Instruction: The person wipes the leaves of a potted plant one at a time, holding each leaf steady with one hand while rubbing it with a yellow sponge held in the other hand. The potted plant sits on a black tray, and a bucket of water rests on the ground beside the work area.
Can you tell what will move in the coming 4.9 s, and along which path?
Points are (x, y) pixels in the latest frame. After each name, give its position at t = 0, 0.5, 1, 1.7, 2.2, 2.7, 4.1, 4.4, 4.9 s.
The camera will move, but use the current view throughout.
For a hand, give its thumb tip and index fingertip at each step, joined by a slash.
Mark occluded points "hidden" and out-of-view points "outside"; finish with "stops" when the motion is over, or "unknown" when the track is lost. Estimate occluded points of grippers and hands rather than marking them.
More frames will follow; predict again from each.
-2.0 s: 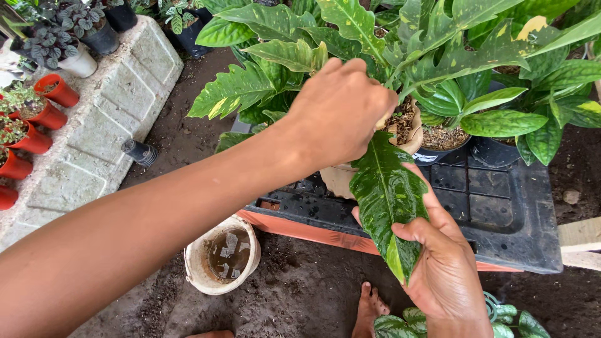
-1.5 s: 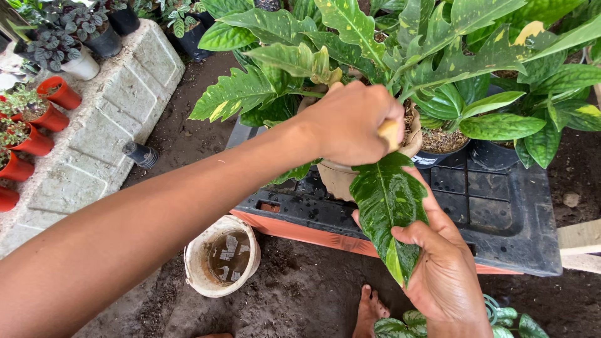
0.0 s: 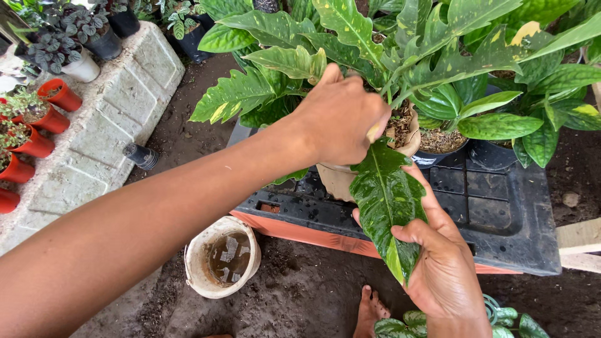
yellow sponge: (375, 131) (381, 156) (364, 190) (367, 225) (394, 161) (404, 187) (394, 270) (361, 308) (308, 233)
left hand: (352, 142)/(365, 138) (362, 169)/(381, 163) (341, 192)/(358, 197) (355, 232)/(370, 228) (382, 174)/(397, 161) (393, 197)/(416, 188) (385, 276)/(446, 207) (352, 321)/(420, 251) (310, 249)/(321, 218)
right hand: (398, 229)/(401, 165) (402, 230)/(406, 166) (402, 231)/(407, 163) (403, 231)/(407, 162) (399, 229)/(394, 180) (396, 238)/(407, 170) (469, 250)/(411, 207) (431, 245)/(407, 210) (485, 251)/(414, 227)

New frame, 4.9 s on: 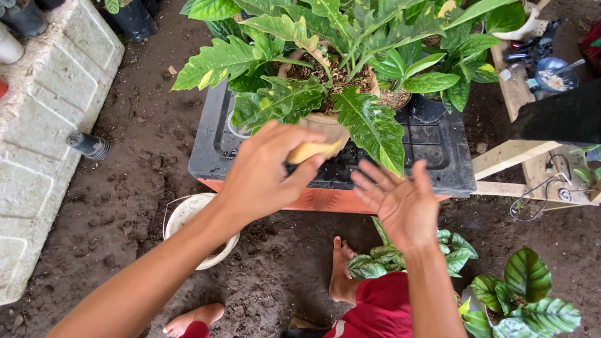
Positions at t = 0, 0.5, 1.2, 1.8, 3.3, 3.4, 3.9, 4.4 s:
yellow sponge: (313, 151) (362, 137) (353, 202) hidden (344, 122) (343, 143) (249, 174) hidden
left hand: (314, 163)/(321, 138) (347, 149)/(353, 139) (345, 211)/(370, 157) (341, 107)/(348, 66) (333, 135)/(353, 77) (337, 153)/(358, 97) (250, 179)/(256, 170) (237, 126)/(238, 117)
right hand: (422, 161)/(375, 159) (387, 156)/(375, 136) (381, 160)/(373, 147) (378, 160)/(370, 138) (385, 158)/(378, 131) (388, 156)/(380, 129) (343, 193)/(341, 174) (364, 149)/(405, 110)

